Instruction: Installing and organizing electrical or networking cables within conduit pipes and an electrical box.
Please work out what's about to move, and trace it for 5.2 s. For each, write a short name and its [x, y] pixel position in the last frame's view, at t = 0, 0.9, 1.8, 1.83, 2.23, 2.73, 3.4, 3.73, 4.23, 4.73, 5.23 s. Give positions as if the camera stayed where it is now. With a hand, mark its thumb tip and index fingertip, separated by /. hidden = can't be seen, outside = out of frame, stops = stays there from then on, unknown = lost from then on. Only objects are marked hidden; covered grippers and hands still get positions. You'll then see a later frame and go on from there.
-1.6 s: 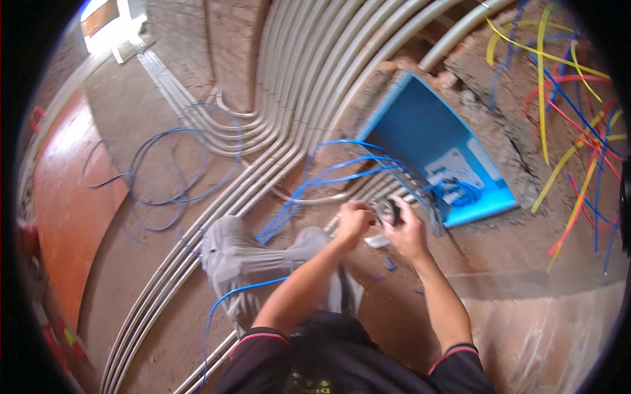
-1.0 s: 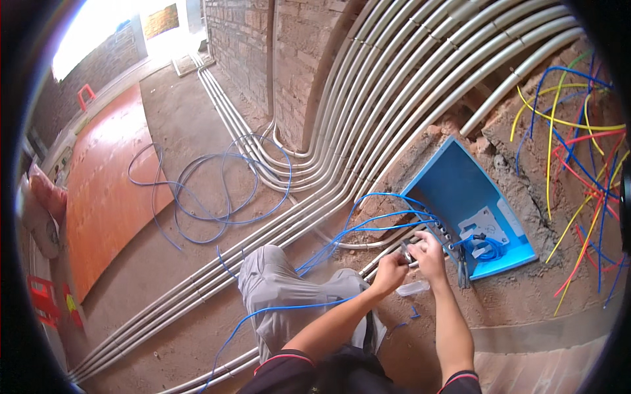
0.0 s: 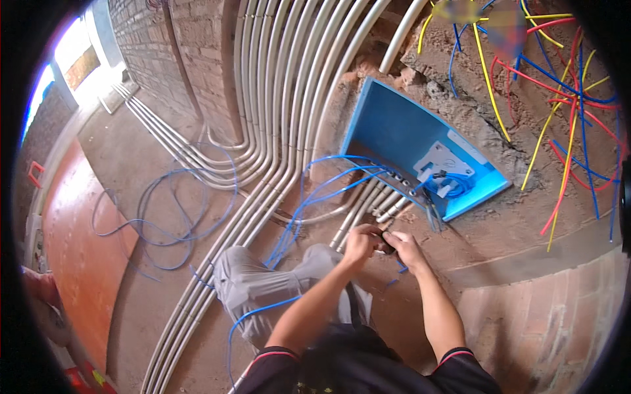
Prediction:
black electrical tape roll: [385, 242] hidden [316, 320] stops
translucent plastic pouch: [392, 247] [392, 247] [388, 250] [388, 250] [427, 231] [415, 184] [398, 182] [397, 178] [398, 180] [399, 178] [402, 175]
blue cable with black taped end: [271, 306] [247, 320] [255, 306] [254, 306] [253, 315] [364, 261] stops
left hand: [379, 241]/[384, 233] [378, 213]/[373, 232] [387, 227]/[382, 230] [386, 228]/[382, 230] [391, 232]/[391, 224] [397, 206]/[401, 190] [375, 196]/[374, 187] [370, 190]/[367, 183] [369, 187]/[365, 181] [382, 179]/[375, 172] [387, 172]/[383, 165]
right hand: [389, 234]/[385, 242] [345, 291]/[343, 286] [389, 250]/[394, 246] [392, 249]/[395, 246] [426, 225]/[433, 223] [419, 167]/[434, 165] [418, 183]/[419, 163] [413, 187]/[413, 174] [422, 178]/[418, 153] [424, 176]/[421, 173] [421, 167]/[421, 166]

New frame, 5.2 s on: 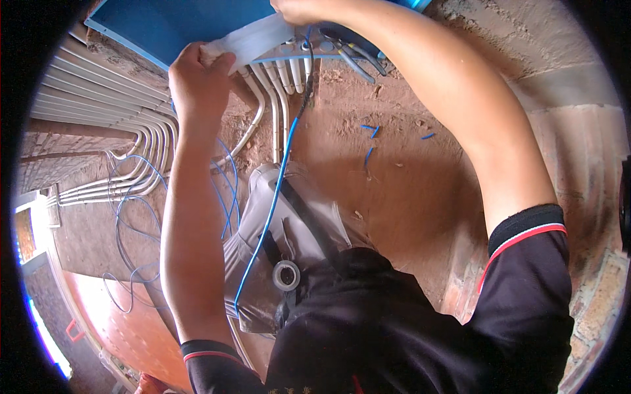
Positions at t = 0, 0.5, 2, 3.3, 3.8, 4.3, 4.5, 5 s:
left hand: [229, 56]/[220, 53] [227, 53]/[220, 49] [228, 59]/[218, 46] [241, 48]/[230, 42] [241, 49]/[236, 44] stops
right hand: [287, 11]/[290, 10] [289, 8]/[289, 5] [282, 12]/[281, 9] [280, 15]/[278, 11] [280, 16]/[281, 12] [284, 26]/[285, 14] [290, 23]/[287, 14] [291, 18]/[288, 14]

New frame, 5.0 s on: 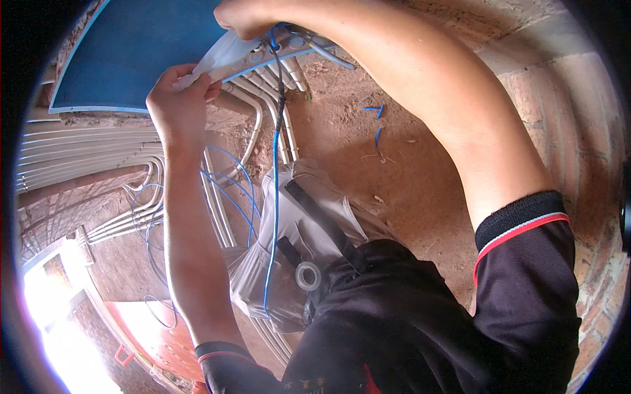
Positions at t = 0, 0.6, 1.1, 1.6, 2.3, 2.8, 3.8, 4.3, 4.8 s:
left hand: [206, 74]/[202, 67] [217, 71]/[204, 64] [218, 63]/[211, 56] [216, 62]/[208, 53] [216, 57]/[207, 46] [209, 61]/[204, 41] [202, 63]/[194, 48] [209, 62]/[198, 47] [207, 62]/[201, 40]
right hand: [250, 25]/[247, 20] [243, 22]/[242, 20] [235, 21]/[235, 21] [220, 20]/[222, 20] [241, 21]/[235, 23] stops

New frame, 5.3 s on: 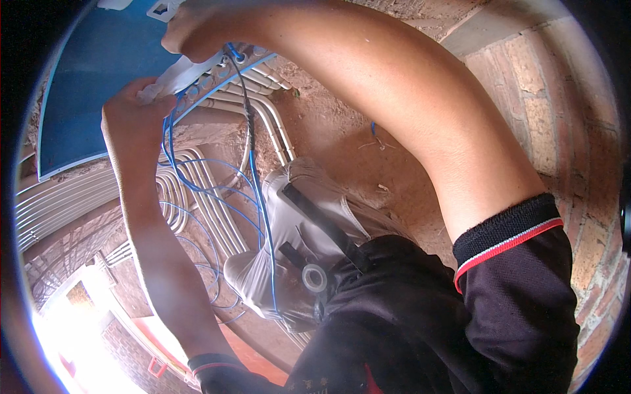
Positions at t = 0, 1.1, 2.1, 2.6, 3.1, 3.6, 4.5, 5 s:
left hand: [169, 99]/[156, 83] [171, 103]/[158, 81] [163, 99]/[157, 100] [162, 104]/[154, 104] [159, 105]/[160, 87] [177, 97]/[164, 89] [169, 95]/[167, 85] [176, 86]/[165, 86]

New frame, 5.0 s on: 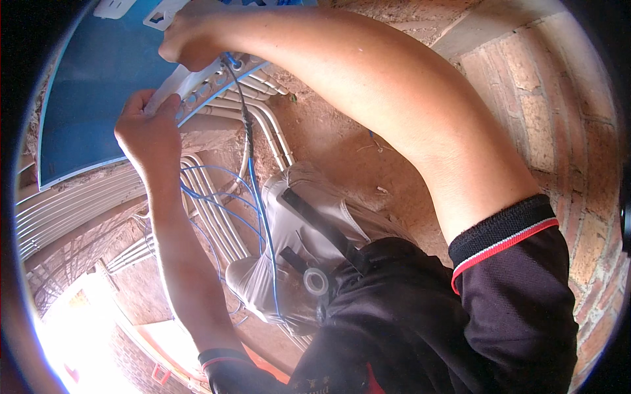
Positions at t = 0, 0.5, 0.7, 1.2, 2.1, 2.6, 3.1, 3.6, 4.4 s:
translucent plastic pouch: [177, 85] [178, 85] [177, 85] [183, 82] [188, 80] [190, 79] [196, 74] stops
left hand: [173, 95]/[162, 95] [176, 96]/[169, 83] [175, 97]/[168, 85] [180, 91]/[177, 84] [193, 89]/[182, 90] [194, 86]/[182, 82] [204, 83]/[193, 79] [206, 82]/[195, 81] [208, 76]/[200, 71]
right hand: [193, 51]/[184, 54] [191, 54]/[188, 53] [185, 52]/[182, 51] [188, 45]/[188, 45] [188, 51]/[192, 49] [191, 52]/[192, 49] [202, 46]/[211, 40] [192, 57]/[193, 52] [195, 58]/[192, 54]

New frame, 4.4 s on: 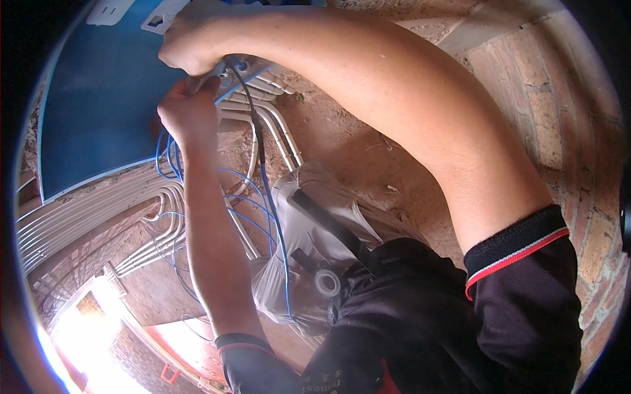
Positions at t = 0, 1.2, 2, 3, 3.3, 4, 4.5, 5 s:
translucent plastic pouch: [201, 81] [204, 83] [204, 125] [240, 242] [299, 228] [300, 223] [303, 216] [316, 204]
left hand: [213, 79]/[204, 74] [210, 85]/[202, 83] [216, 131]/[220, 128] [256, 252]/[255, 249] [302, 249]/[293, 235] [305, 246]/[295, 238] [304, 241]/[296, 233] [313, 220]/[316, 215]
right hand: [198, 61]/[195, 56] [193, 70]/[191, 61] [217, 71]/[220, 73] [287, 144]/[265, 140] [326, 149]/[256, 181] [329, 139]/[257, 175] [338, 136]/[270, 170] [359, 120]/[295, 142]

